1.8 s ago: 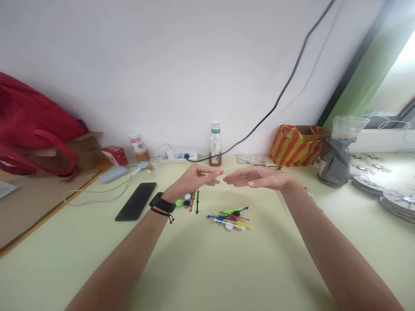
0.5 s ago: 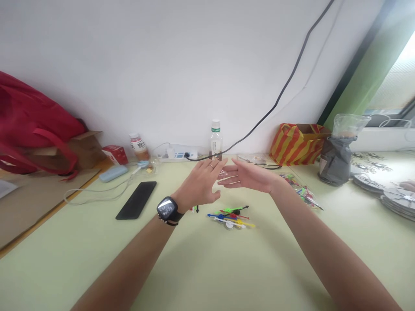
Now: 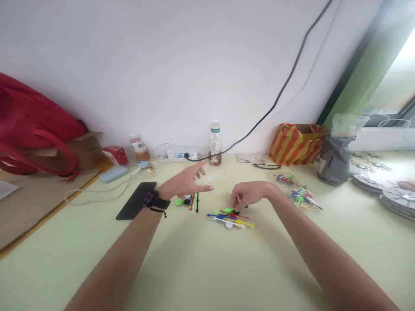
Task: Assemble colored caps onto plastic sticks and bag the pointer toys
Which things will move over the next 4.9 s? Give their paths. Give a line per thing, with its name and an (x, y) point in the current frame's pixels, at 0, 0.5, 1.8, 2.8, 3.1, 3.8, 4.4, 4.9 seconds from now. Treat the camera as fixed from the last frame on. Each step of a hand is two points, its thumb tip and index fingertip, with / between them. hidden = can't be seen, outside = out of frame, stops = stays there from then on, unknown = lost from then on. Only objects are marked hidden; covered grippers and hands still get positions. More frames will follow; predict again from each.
clear plastic bag: (211, 175) (215, 179) (221, 178) (219, 176) (221, 179) (224, 183) (226, 181) (223, 188)
black pointer toy: (236, 211) (238, 211) (228, 168) (213, 179) (213, 182) (209, 193) (211, 197) (211, 201)
green pointer toy: (228, 210) (228, 210) (228, 210) (238, 192) (243, 159) (242, 165) (223, 185) (216, 195)
left hand: (212, 190)/(210, 162) (209, 191)/(211, 169) (219, 192)/(226, 171) (214, 183)/(220, 170) (214, 188)/(222, 174) (221, 187)/(231, 174) (222, 186)/(231, 173) (217, 169)/(232, 180)
right hand: (238, 214)/(237, 212) (235, 210)/(236, 209) (234, 155)/(234, 157) (245, 188)/(245, 191) (253, 160)/(253, 165) (250, 160)/(253, 167) (231, 165)/(232, 170) (237, 172)/(235, 174)

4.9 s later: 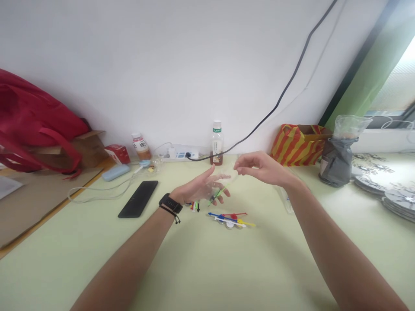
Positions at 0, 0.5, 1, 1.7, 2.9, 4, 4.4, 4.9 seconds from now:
clear plastic bag: (224, 187) (213, 171) (219, 184) (226, 185) (226, 186) (228, 188) stops
black pointer toy: (213, 200) (215, 175) hidden hidden hidden hidden hidden (224, 190)
green pointer toy: (217, 194) (213, 179) (219, 183) (225, 188) stops
red pointer toy: (234, 216) (234, 216) (232, 204) (238, 159) (222, 187) (228, 184) (234, 169) (236, 170)
left hand: (218, 168)/(233, 180) (216, 169)/(217, 170) (225, 193)/(224, 183) (227, 196)/(226, 187) (228, 196)/(227, 188) unknown
right hand: (238, 172)/(237, 173) (239, 189)/(237, 188) (232, 206)/(227, 207) (242, 147)/(245, 148) (230, 172)/(229, 177) (221, 185)/(230, 195) (231, 163)/(230, 162) (238, 162)/(237, 159)

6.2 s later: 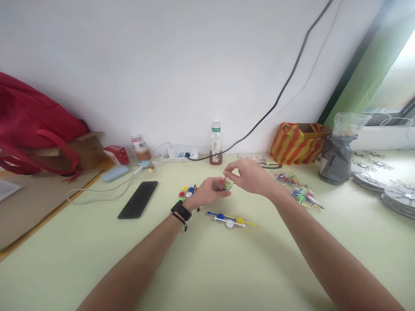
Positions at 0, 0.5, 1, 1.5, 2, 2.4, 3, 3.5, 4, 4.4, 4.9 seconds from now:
blue pointer toy: (220, 216) (220, 216) (220, 216) (220, 216) (218, 215) (224, 199) (229, 164) (228, 166) (232, 169) (221, 177) (219, 185)
left hand: (233, 194)/(227, 192) (231, 195)/(230, 188) (227, 198)/(226, 183) (229, 196)/(229, 189) (220, 197)/(224, 188) (219, 194)/(220, 191) (229, 197)/(225, 190) (228, 196)/(224, 188) (226, 198)/(226, 188) (225, 199)/(224, 190) (225, 198)/(225, 186)
right hand: (229, 172)/(227, 178) (232, 176)/(232, 174) (232, 170)/(235, 174) (227, 171)/(227, 170) (216, 216)/(216, 215) (220, 195)/(216, 197) (235, 158)/(235, 159) (236, 162)/(232, 163) (240, 164)/(236, 164) (230, 173)/(226, 175) (224, 170)/(228, 179)

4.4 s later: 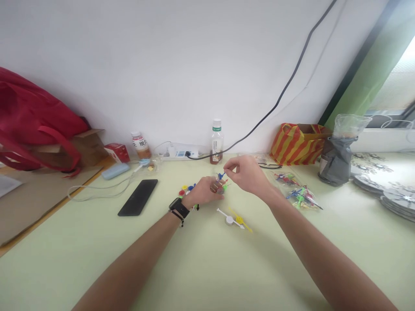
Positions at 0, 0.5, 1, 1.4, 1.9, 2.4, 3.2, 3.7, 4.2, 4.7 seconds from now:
clear plastic bag: (222, 184) (222, 185) (219, 182) (220, 183) (221, 184) (221, 183) (221, 183) (220, 184) (223, 193) (221, 191)
green pointer toy: (224, 186) (225, 185) (225, 185) (225, 185) (225, 186) (225, 188) (225, 188) (225, 188) (227, 200) (224, 199)
red pointer toy: hidden hidden hidden hidden hidden (220, 189) hidden hidden (221, 201) (218, 198)
blue pointer toy: (220, 176) (218, 184) (216, 183) (216, 184) (217, 184) (217, 186) (217, 185) (216, 186) (218, 196) (215, 194)
white pointer toy: (230, 219) (230, 219) (230, 220) (222, 200) (233, 159) (230, 164) (224, 171) (225, 172) (228, 183) (224, 185)
left hand: (224, 198)/(223, 189) (225, 197)/(225, 186) (220, 194)/(222, 184) (220, 193)/(221, 187) (224, 194)/(223, 184) (225, 172)/(224, 166) (216, 174)/(225, 169) (223, 173)/(224, 177) stops
right hand: (230, 172)/(225, 174) (224, 169)/(227, 178) (222, 207)/(221, 205) (222, 190)/(219, 193) (240, 157)/(237, 159) (242, 159)/(235, 161) (232, 161)/(227, 164) (232, 163)/(228, 167) (234, 169)/(228, 171) (232, 176)/(231, 183)

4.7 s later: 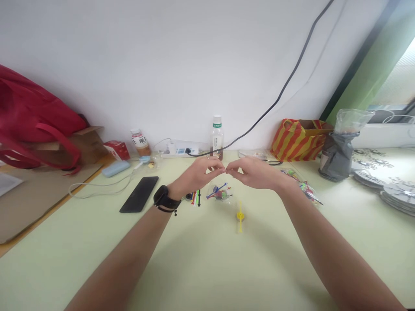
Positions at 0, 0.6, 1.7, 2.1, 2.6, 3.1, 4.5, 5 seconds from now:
clear plastic bag: (221, 187) (219, 183) (218, 182) (219, 182) (219, 183) (219, 182) (218, 184) (220, 176)
green pointer toy: (225, 195) hidden hidden hidden hidden hidden hidden (226, 184)
red pointer toy: (219, 194) hidden hidden hidden hidden hidden hidden (219, 183)
blue pointer toy: (216, 190) (214, 186) (215, 185) (215, 185) (216, 186) (215, 186) (214, 186) (213, 179)
yellow pointer toy: (241, 216) (241, 216) (230, 179) (230, 154) (224, 167) (221, 168) (218, 180) (221, 173)
left hand: (226, 169)/(226, 176) (220, 168)/(215, 173) (217, 167)/(215, 175) (217, 171)/(217, 174) (216, 171)/(218, 174) (218, 171)/(219, 175) (217, 171)/(215, 176) (218, 159)/(214, 157)
right hand: (232, 172)/(232, 179) (236, 172)/(230, 175) (234, 183)/(231, 180) (228, 152)/(234, 154) (226, 166)/(228, 171) (231, 165)/(224, 168) (217, 178)/(229, 187) (233, 160)/(231, 160)

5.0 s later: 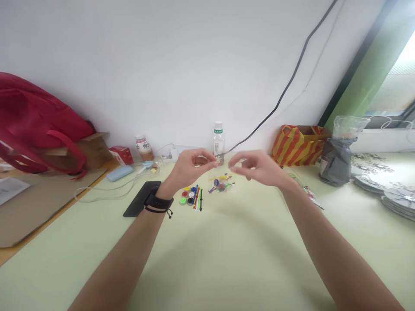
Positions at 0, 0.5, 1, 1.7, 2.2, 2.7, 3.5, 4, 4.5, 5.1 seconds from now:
clear plastic bag: (222, 180) (217, 179) (211, 170) (219, 184) (230, 194) (225, 217) (222, 226) (220, 222) (223, 224) (218, 219)
green pointer toy: (228, 187) (223, 186) hidden hidden (233, 201) (233, 220) (230, 233) (227, 229) (230, 230) (225, 225)
red pointer toy: (221, 187) (217, 185) hidden hidden (228, 202) (225, 224) (221, 234) (218, 228) (221, 231) (216, 225)
blue pointer toy: (216, 183) (212, 181) (206, 173) (214, 188) (224, 196) (219, 218) (217, 231) (214, 224) (217, 227) (212, 221)
white pointer toy: hidden hidden hidden hidden hidden hidden (230, 242) (231, 240) (232, 239) (227, 233)
yellow pointer toy: (223, 177) (218, 176) (213, 166) (221, 181) (232, 190) (228, 211) (223, 219) (222, 216) (224, 217) (219, 213)
left hand: (220, 164)/(217, 162) (216, 157)/(211, 148) (208, 150)/(202, 143) (223, 166)/(218, 163) (234, 173)/(230, 171) (221, 190)/(218, 171) (213, 199)/(212, 196) (214, 198)/(212, 189) (216, 204)/(215, 197) (212, 197)/(210, 197)
right hand: (234, 165)/(233, 165) (235, 194)/(234, 192) (235, 192)/(236, 195) (240, 188)/(236, 183) (246, 186)/(244, 188) (241, 195)/(239, 196) (236, 198)/(232, 197) (233, 199)/(231, 192) (233, 198)/(233, 198) (234, 200)/(229, 198)

